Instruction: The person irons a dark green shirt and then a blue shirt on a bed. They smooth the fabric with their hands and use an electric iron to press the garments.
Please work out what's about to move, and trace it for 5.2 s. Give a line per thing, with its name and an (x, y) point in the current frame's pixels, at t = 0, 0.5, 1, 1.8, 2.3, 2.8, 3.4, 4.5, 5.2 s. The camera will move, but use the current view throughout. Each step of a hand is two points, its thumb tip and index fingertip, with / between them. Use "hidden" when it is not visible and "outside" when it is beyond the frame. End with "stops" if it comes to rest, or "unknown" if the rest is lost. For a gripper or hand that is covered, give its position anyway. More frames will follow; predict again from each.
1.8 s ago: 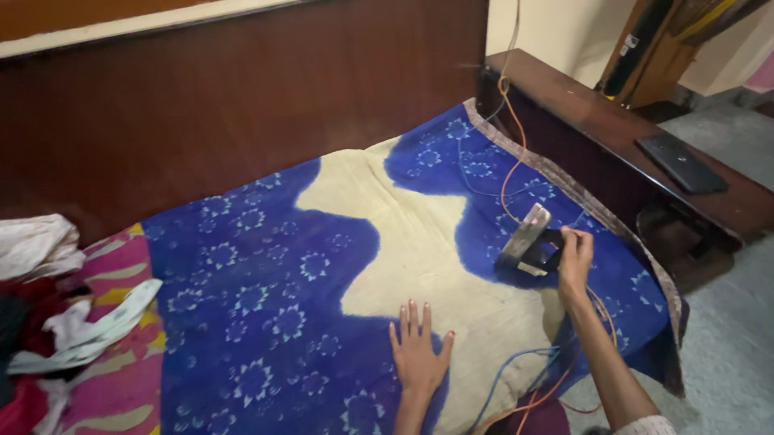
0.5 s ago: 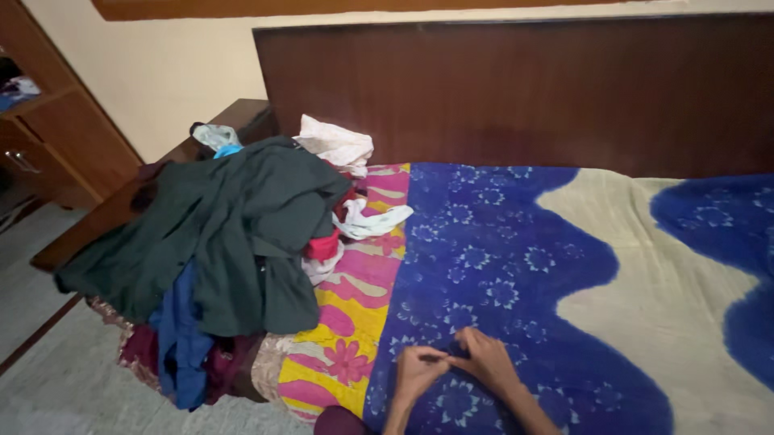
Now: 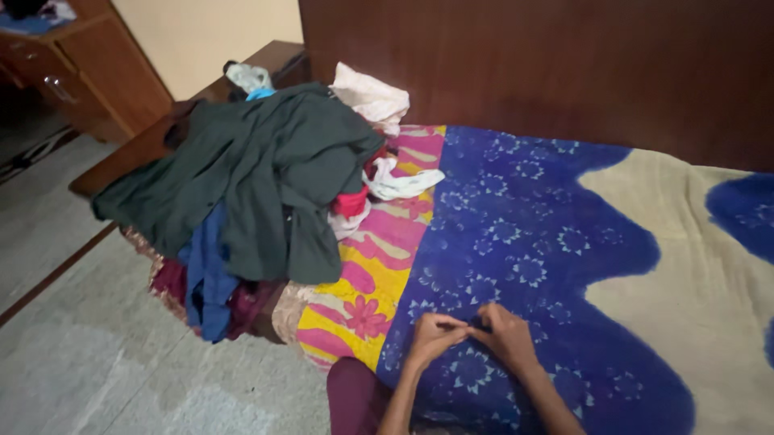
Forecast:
dark green shirt: (254, 179) (254, 179) (254, 179) (310, 207) (387, 248) (441, 298) (468, 329) (496, 335) (478, 330)
left hand: (467, 330)/(465, 326) (464, 331)/(465, 326) (457, 326)/(462, 322) (499, 309)/(491, 303) (439, 283)/(409, 259) (518, 394)/(529, 370) (533, 423)/(530, 422) (640, 330)/(622, 328) (597, 381)/(587, 324)
right hand: (469, 329)/(484, 313) (465, 330)/(482, 314) (466, 328)/(483, 314) (512, 292)/(499, 290) (504, 346)/(530, 295) (667, 311)/(659, 310) (519, 373)/(538, 350) (652, 330)/(644, 309) (652, 357)/(643, 347)

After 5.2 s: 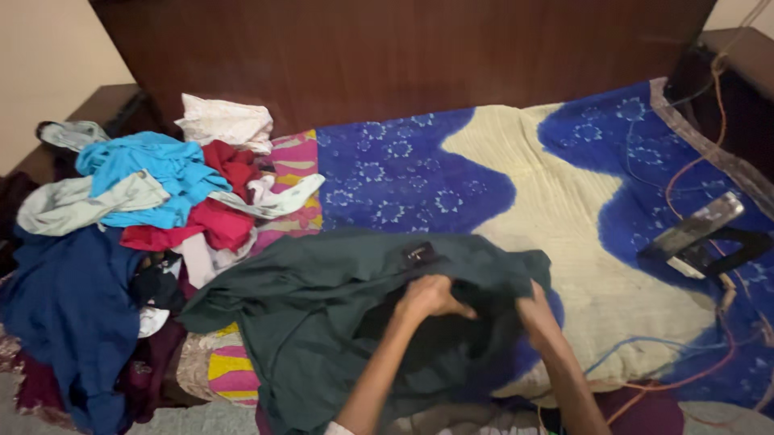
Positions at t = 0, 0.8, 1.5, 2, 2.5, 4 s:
dark green shirt: (363, 314) (346, 324) (346, 321) (351, 323) (397, 312) (439, 314)
left hand: (471, 318)/(456, 273) (404, 285)/(397, 265) (432, 273)/(420, 269) (462, 294)/(460, 279) (536, 293)/(537, 283) (558, 318)/(557, 291)
right hand: (508, 280)/(503, 275) (458, 288)/(452, 278) (461, 285)/(468, 251) (482, 281)/(487, 270) (592, 303)/(609, 273) (598, 292)/(605, 267)

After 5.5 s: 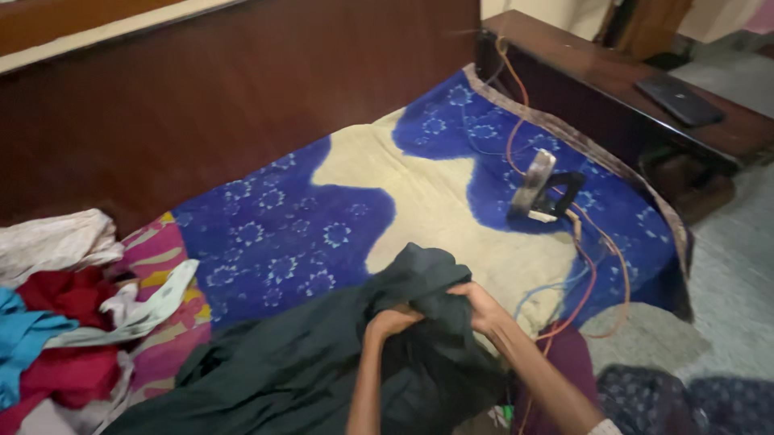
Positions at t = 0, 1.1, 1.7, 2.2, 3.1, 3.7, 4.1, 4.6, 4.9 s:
dark green shirt: (333, 360) (379, 335) (389, 332) (393, 328) (389, 326) (366, 351) stops
left hand: (432, 313)/(429, 283) (422, 266)/(424, 262) (441, 267)/(426, 260) (460, 271)/(458, 267) (473, 283)/(460, 252) (462, 288)/(449, 262) (465, 296)/(458, 265) (437, 270)/(420, 286) (412, 260)/(397, 253)
right hand: (450, 290)/(437, 283) (489, 259)/(495, 252) (494, 268)/(488, 249) (507, 270)/(504, 247) (506, 270)/(506, 249) (518, 255)/(486, 252) (500, 273)/(482, 254) (478, 288)/(482, 274) (480, 273)/(505, 276)

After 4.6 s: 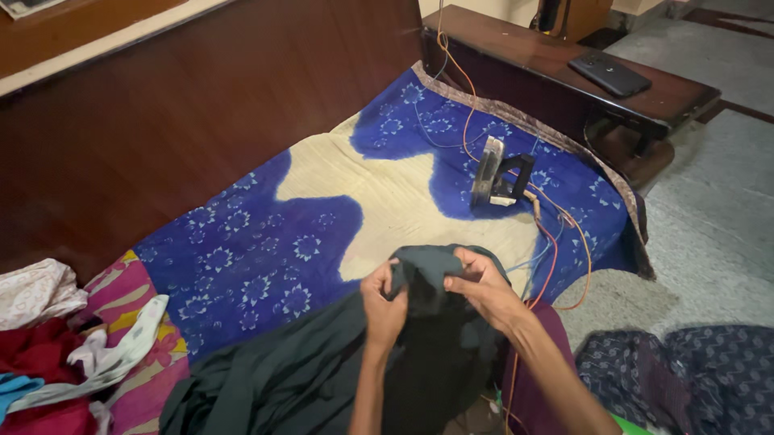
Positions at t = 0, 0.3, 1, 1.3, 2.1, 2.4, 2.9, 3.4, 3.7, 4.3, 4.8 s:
dark green shirt: (341, 360) (340, 359) (337, 358) (340, 359) (313, 392) (314, 398) (319, 391) (312, 386) (323, 378) (333, 372) (323, 385)
left hand: (403, 270)/(388, 288) (377, 264)/(362, 259) (448, 312)/(418, 264) (393, 261)/(394, 251) (392, 305)/(362, 276) (376, 309)/(326, 299) (365, 309)/(351, 281) (331, 300)/(295, 273) (361, 304)/(303, 277) (298, 299)/(264, 276) (336, 394)/(276, 346)
right hand: (442, 281)/(445, 267) (444, 267)/(468, 266) (447, 251)/(466, 255) (470, 283)/(464, 280) (421, 309)/(402, 289) (408, 339)/(394, 298) (403, 355)/(389, 329) (438, 330)/(433, 317) (437, 290)/(437, 267) (417, 354)/(420, 333) (374, 350)/(368, 294)

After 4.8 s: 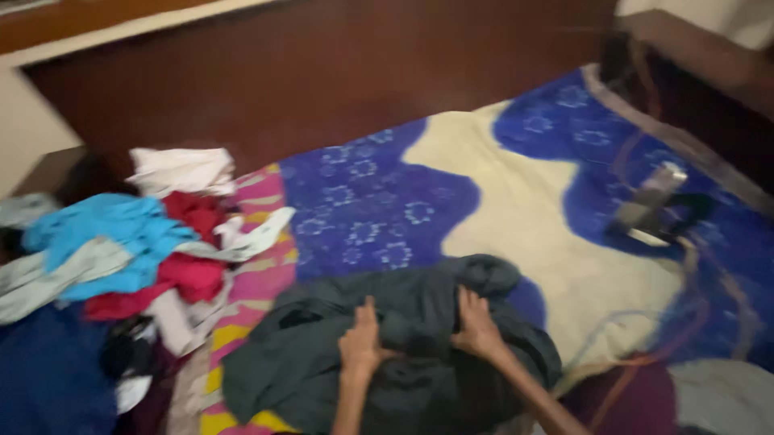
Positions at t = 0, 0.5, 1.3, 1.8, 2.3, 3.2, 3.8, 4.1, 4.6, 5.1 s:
dark green shirt: (393, 344) (251, 398) hidden hidden hidden hidden hidden hidden hidden hidden
navy blue shirt: (51, 372) (51, 372) (51, 372) (33, 389) (79, 334) (473, 279) (431, 245) (429, 249) (452, 264) (454, 267)
turquoise garment: (109, 239) (109, 239) (109, 239) (109, 239) (109, 239) (171, 259) (140, 275) (179, 278) stops
pale grey-white garment: (60, 275) (60, 275) (60, 275) (60, 275) (60, 275) (258, 275) (190, 296) (246, 331) stops
left hand: (403, 358)/(365, 292) outside/(203, 394) outside (49, 381)/(27, 403) (315, 354)/(314, 344) (204, 295)/(207, 275) (141, 309)/(126, 304) (345, 312)/(305, 263) (452, 264)/(420, 256) (459, 257)/(410, 256)
right hand: (449, 336)/(461, 281) (268, 392)/(252, 376) (291, 341)/(293, 337) (305, 328)/(305, 326) (252, 327)/(258, 295) (492, 215)/(492, 214) (446, 107)/(452, 121) (475, 154)/(481, 146) (475, 329)/(482, 313) (471, 349)/(477, 318)

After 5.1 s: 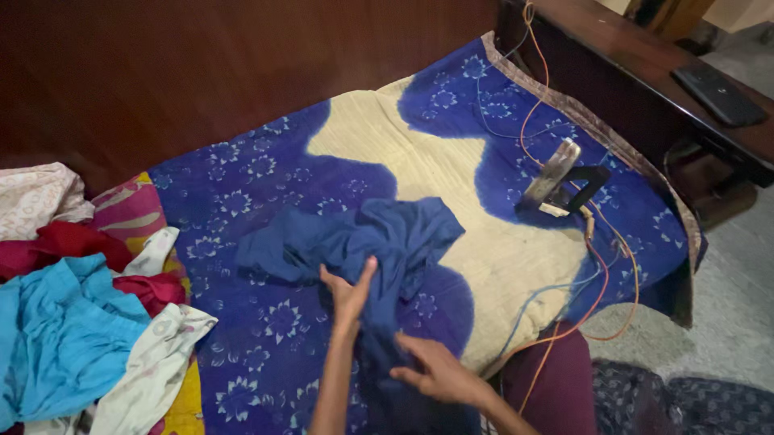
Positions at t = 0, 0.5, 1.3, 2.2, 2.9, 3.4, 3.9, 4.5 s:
navy blue shirt: (369, 272) (363, 284) (350, 270) (300, 338) (289, 327) (290, 307) (299, 251) (299, 247)
left hand: (372, 263)/(321, 266) (352, 265)/(313, 238) (420, 260)/(394, 235) outside (169, 327)/(170, 335) (185, 292)/(158, 279) (219, 208)/(217, 209) (250, 276)/(242, 265)
right hand: (391, 372)/(395, 334) (557, 224)/(596, 211) (537, 234)/(570, 225) (501, 185)/(502, 173) (368, 236)/(370, 213) (369, 210)/(361, 187) (384, 164)/(381, 160) (350, 226)/(344, 206)

